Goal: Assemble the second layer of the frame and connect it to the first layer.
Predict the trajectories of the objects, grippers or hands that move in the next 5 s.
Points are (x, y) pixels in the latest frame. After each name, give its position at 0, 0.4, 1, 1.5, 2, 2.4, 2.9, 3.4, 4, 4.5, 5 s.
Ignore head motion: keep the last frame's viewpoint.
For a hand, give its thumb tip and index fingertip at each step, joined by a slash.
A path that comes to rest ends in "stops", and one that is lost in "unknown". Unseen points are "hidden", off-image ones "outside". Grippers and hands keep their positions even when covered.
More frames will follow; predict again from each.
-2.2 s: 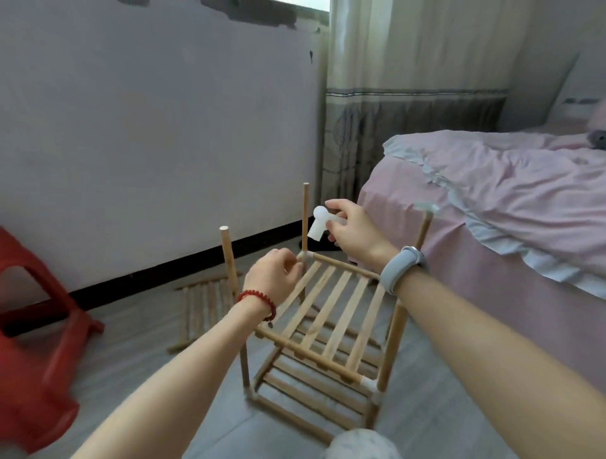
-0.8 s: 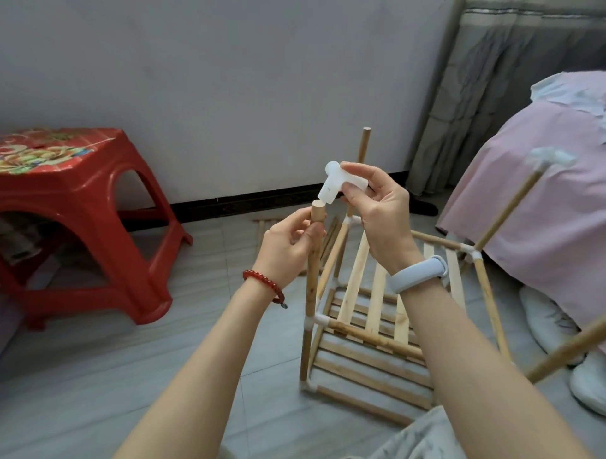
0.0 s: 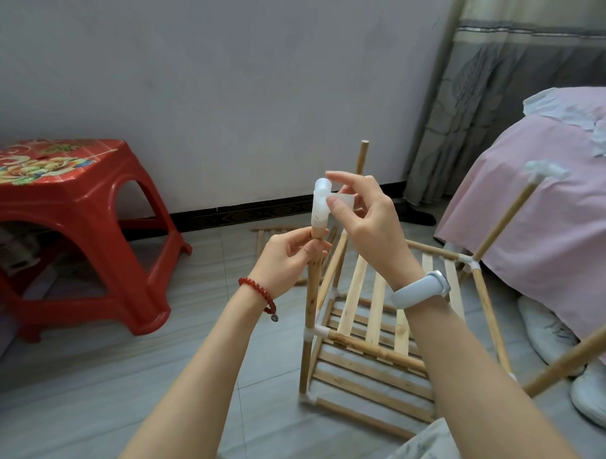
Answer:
white plastic corner connector: (325, 202) (321, 208) (332, 204) (584, 239) stops
white plastic corner connector: hidden hidden hidden (203, 345) (219, 338) (216, 342) (234, 332) (390, 324) (459, 351) (520, 376) (405, 314)
wooden rack frame: (383, 317) (379, 317) (389, 329) (412, 322) (412, 322) (412, 322) (412, 322) (390, 298) (390, 293) (395, 284) (408, 294)
left hand: (319, 240)/(328, 229) (314, 242)/(326, 232) (325, 245)/(332, 227) (198, 300)/(201, 290) (181, 384)/(179, 365) (176, 383)/(173, 370) (203, 278)/(211, 270) (323, 270)/(328, 271) (379, 305)/(382, 307) (527, 338)/(520, 324) (354, 262)/(350, 251)
right hand: (326, 196)/(322, 176) (316, 202)/(312, 180) (330, 209)/(323, 179) (228, 287)/(218, 280) (220, 341)/(227, 325) (220, 341)/(223, 339) (234, 326)/(243, 327) (386, 329)/(382, 320) (419, 343)/(405, 334) (512, 365)/(501, 363) (405, 311)/(398, 317)

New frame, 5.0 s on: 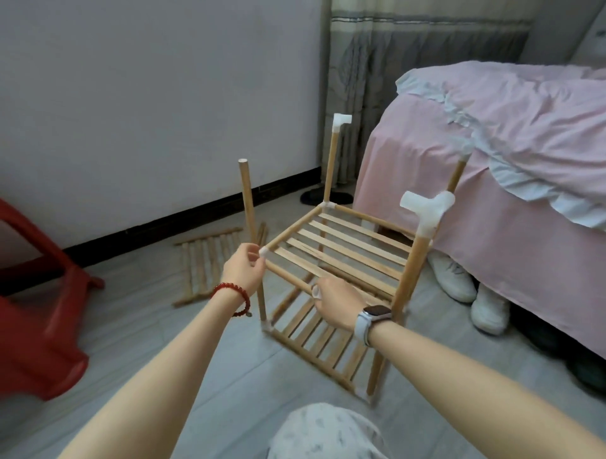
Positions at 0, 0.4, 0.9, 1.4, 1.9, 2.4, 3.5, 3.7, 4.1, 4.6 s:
white plastic corner connector: (316, 292) (281, 278) (285, 317) (238, 220) (201, 210) (182, 209) (183, 214) (179, 221) (167, 228) (191, 221)
wooden rack frame: (339, 270) (354, 277) (317, 278) (304, 283) (307, 283) (308, 283) (312, 281) (310, 285) (300, 286) (297, 284)
left hand: (264, 255)/(260, 245) (254, 216)/(247, 199) (217, 270)/(216, 270) (202, 247)/(207, 244) (201, 251)/(205, 245) (202, 250)/(205, 243) (201, 252)/(206, 240) (201, 253)/(206, 244) (191, 257)/(196, 253) (208, 253)/(213, 248)
right hand: (318, 288)/(315, 295) (285, 279)/(280, 275) (282, 315)/(264, 316) (234, 221)/(225, 206) (207, 214)/(197, 189) (200, 205)/(175, 184) (172, 203)/(175, 189) (186, 201)/(165, 201) (172, 209)/(146, 215) (186, 216)/(179, 192)

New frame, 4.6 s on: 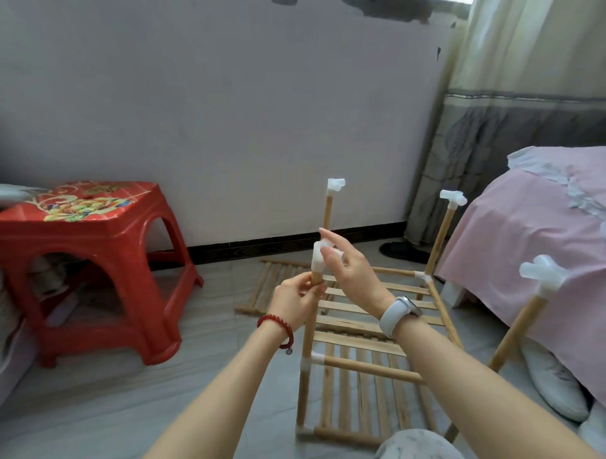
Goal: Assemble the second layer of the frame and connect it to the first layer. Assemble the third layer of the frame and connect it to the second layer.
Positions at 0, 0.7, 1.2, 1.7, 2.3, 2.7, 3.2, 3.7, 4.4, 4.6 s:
slatted wooden shelf panel: (272, 284) (272, 284) (273, 287) (267, 291) (234, 265) (222, 229) (289, 107) (399, 195) (427, 205) (428, 203)
left hand: (324, 282)/(329, 280) (196, 318)/(194, 307) (219, 371)/(208, 352) (224, 370)/(209, 353) (196, 334)/(196, 329) (180, 287)/(183, 279) (217, 158)/(242, 164) (348, 229)/(353, 232) (359, 222)/(369, 229) (363, 220)/(367, 225)
right hand: (320, 250)/(316, 230) (233, 303)/(232, 294) (268, 325)/(273, 311) (263, 320)/(262, 316) (230, 283)/(231, 278) (218, 255)/(215, 248) (296, 150)/(293, 131) (434, 273)/(421, 253) (390, 268)/(379, 242) (397, 260)/(390, 247)

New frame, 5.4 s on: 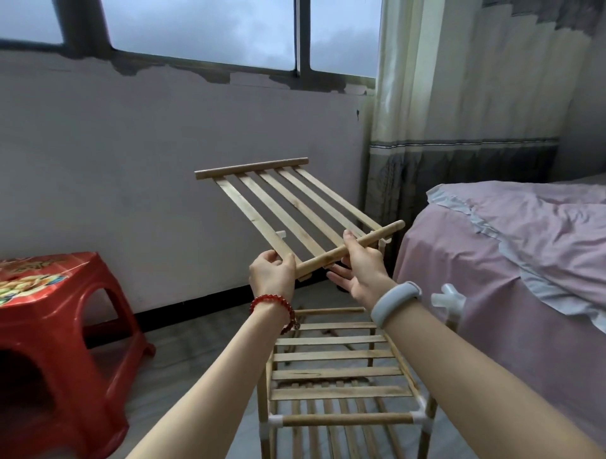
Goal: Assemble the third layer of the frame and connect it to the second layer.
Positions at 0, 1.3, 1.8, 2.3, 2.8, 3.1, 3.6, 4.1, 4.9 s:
white plastic corner connector: (266, 313) (266, 313) (266, 313) (264, 314) (264, 316) (266, 316) (289, 334) (298, 340) (286, 323)
wooden rack frame: (339, 369) (339, 369) (339, 369) (338, 373) (336, 372) (334, 370) (337, 368) (340, 364) (329, 386)
slatted wooden shelf panel: (289, 213) (321, 213) (345, 245) (351, 251) (349, 252) (352, 256) (332, 258) (331, 255) (303, 199)
left hand: (290, 249)/(286, 248) (263, 219)/(261, 238) (250, 251)/(265, 269) (243, 287)/(261, 296) (241, 289)/(248, 293) (242, 287)/(251, 295) (282, 304)/(280, 297) (277, 309)/(297, 293) (279, 231)/(276, 231)
right hand: (343, 229)/(344, 242) (347, 217)/(338, 201) (328, 270)/(323, 267) (319, 264)/(311, 267) (333, 287)/(324, 287) (322, 276)/(320, 279) (313, 287)/(320, 283) (337, 278)/(336, 276) (272, 318)/(291, 317)

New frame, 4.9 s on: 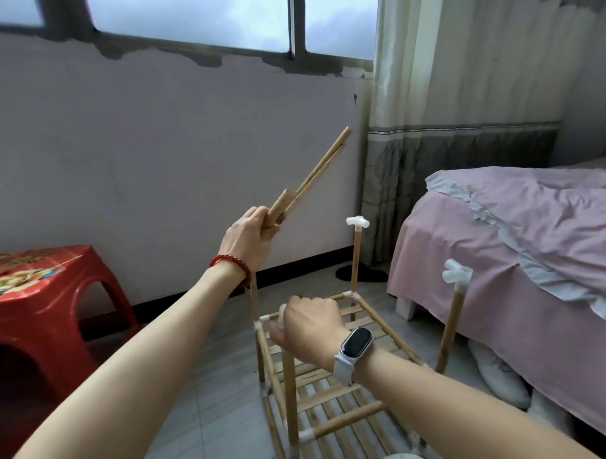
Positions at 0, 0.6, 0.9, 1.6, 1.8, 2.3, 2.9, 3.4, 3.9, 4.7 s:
white plastic corner connector: (282, 317) (372, 305) (428, 296) (391, 310) (420, 313) (406, 302) (406, 302) (406, 302) (406, 302) (396, 302)
wooden rack frame: (327, 379) (348, 363) (359, 354) (351, 364) (356, 365) (345, 357) (341, 355) (342, 369) (321, 371) (321, 374)
slatted wooden shelf panel: (298, 189) (267, 241) (292, 290) (305, 235) (332, 251) (321, 286) (315, 302) (310, 301) (299, 312) (287, 289)
left hand: (274, 223)/(271, 223) (272, 235)/(272, 242) (316, 235)/(322, 242) (318, 208)/(319, 212) (339, 241)/(336, 243) (337, 270)/(332, 271) (336, 288)/(330, 287) (341, 317)/(342, 315) (329, 338)/(331, 335) (327, 317)/(333, 313)
right hand: (268, 313)/(287, 311) (362, 313)/(363, 306) (437, 302)/(425, 295) (379, 308)/(371, 296) (398, 315)/(410, 301) (391, 320)/(394, 331) (390, 306)/(394, 320) (381, 375)/(391, 359) (382, 380)/(382, 384) (373, 280)/(375, 290)

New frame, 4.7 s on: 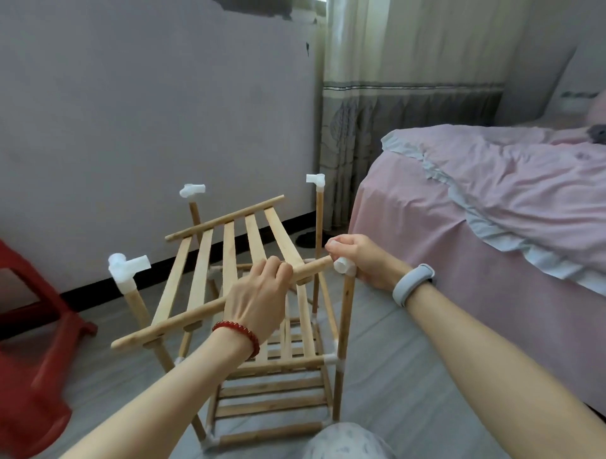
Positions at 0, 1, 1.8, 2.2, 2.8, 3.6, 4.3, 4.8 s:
white plastic corner connector: (345, 265) (345, 260) (346, 256) (346, 255) (341, 258) (358, 253) stops
wooden rack frame: (275, 345) (268, 343) (273, 338) (274, 337) (272, 336) (233, 342) (224, 349) (229, 352)
slatted wooden shelf panel: (227, 260) (228, 246) (226, 283) (225, 280) (238, 278) (245, 270) (245, 272) (251, 277)
left hand: (275, 287)/(281, 283) (274, 279)/(282, 269) (308, 271)/(297, 258) (314, 263)/(300, 250) (312, 269)/(301, 243) (116, 252)/(131, 246) (118, 269)/(142, 262) (126, 271)/(148, 263)
right hand: (324, 244)/(326, 254) (331, 239)/(324, 243) (332, 237)/(325, 241) (334, 234)/(326, 238) (339, 228)/(331, 232) (158, 271)/(161, 260) (158, 278)/(159, 271) (169, 286)/(169, 273)

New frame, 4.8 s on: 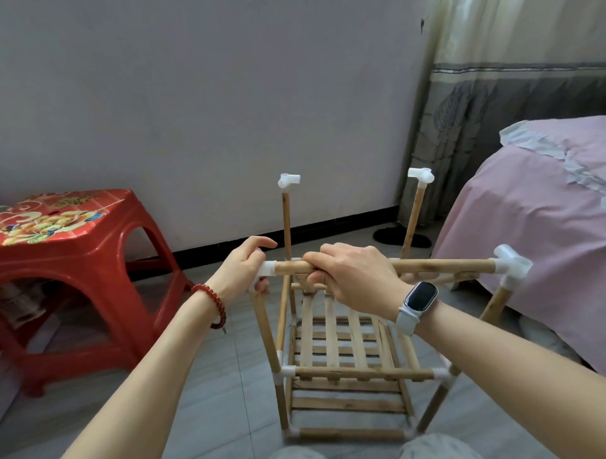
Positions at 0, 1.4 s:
wooden rack frame: (352, 345) (319, 326)
left hand: (260, 248)/(277, 243) (272, 230)/(270, 245)
right hand: (304, 270)/(299, 257) (289, 246)/(300, 264)

